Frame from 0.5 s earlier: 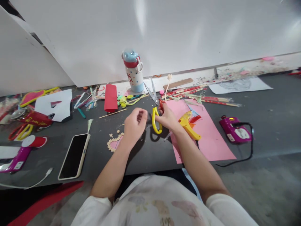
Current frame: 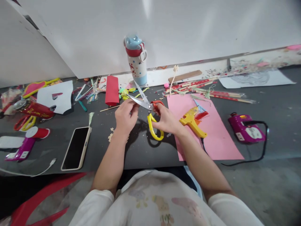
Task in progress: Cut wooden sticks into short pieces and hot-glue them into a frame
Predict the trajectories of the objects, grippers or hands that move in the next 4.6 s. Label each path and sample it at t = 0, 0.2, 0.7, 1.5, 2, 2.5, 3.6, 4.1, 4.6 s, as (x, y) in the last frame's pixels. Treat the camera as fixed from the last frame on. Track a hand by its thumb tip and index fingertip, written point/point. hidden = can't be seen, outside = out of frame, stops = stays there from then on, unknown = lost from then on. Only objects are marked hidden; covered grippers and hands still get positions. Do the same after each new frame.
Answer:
scissors with yellow and red handles: (150, 110) (151, 110) (151, 110) (160, 100) (157, 101) (157, 101) (151, 111) stops
short wooden stick: hidden hidden hidden hidden (156, 97) (156, 97) (143, 100) stops
left hand: (137, 105)/(139, 102) (136, 105)/(140, 104) (138, 105)/(140, 107) (164, 121)/(153, 125) (168, 122)/(157, 129) (168, 122)/(158, 129) (140, 104)/(141, 101) (140, 102)/(142, 102) (141, 102)/(142, 102)

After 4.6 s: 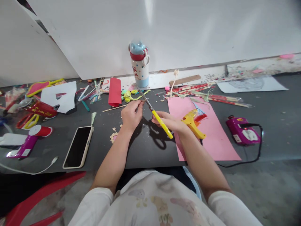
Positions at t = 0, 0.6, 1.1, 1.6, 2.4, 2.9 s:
scissors with yellow and red handles: (153, 110) (153, 110) (154, 110) (158, 103) (159, 104) (160, 103)
short wooden stick: (143, 101) (144, 104) (150, 102) (156, 100) (158, 100) (159, 101)
left hand: (143, 103)/(144, 103) (142, 104)/(143, 110) (142, 104)/(142, 109) (170, 126)/(159, 130) (169, 119)/(161, 129) (170, 120)/(163, 129)

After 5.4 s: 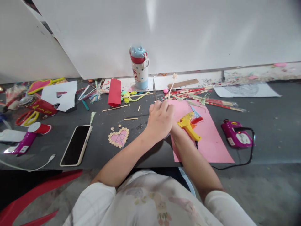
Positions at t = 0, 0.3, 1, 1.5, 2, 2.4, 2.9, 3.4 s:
scissors with yellow and red handles: (156, 100) (158, 107) (159, 103) stops
left hand: (174, 112)/(172, 115) (156, 103)/(155, 102) (154, 93)/(152, 95) (154, 93)/(152, 95) (155, 92)/(152, 95) (154, 93)/(152, 95) (155, 92)/(152, 95) (153, 94)/(152, 95)

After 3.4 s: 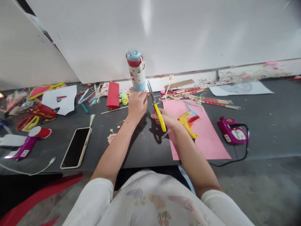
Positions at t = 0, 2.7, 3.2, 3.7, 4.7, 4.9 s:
scissors with yellow and red handles: (155, 104) (159, 103) (158, 103) (157, 104) (150, 111) (150, 111)
short wooden stick: (149, 94) hidden hidden hidden (137, 117) (136, 117)
left hand: (149, 95)/(149, 97) (165, 116)/(163, 123) (164, 116)/(161, 123) (162, 115)/(156, 124) (136, 108)/(139, 110) (137, 107)/(138, 113)

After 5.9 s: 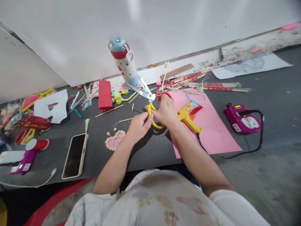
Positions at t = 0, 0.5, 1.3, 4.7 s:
scissors with yellow and red handles: (152, 100) (147, 105) (145, 108) hidden
left hand: (153, 115)/(149, 124) (132, 107)/(132, 101) (131, 107)/(134, 107) (139, 109)/(143, 104)
right hand: (146, 106)/(157, 102) (142, 114)/(151, 106) (140, 118)/(149, 109) unknown

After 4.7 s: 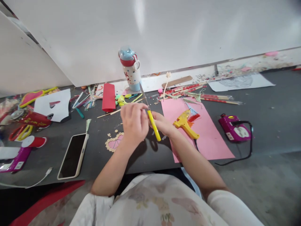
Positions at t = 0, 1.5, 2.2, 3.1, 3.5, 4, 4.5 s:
left hand: (145, 112)/(149, 108) (133, 113)/(139, 112) (136, 109)/(138, 108) (138, 109)/(140, 109) (138, 110)/(140, 112) (141, 112)/(140, 112) (142, 112)/(140, 113)

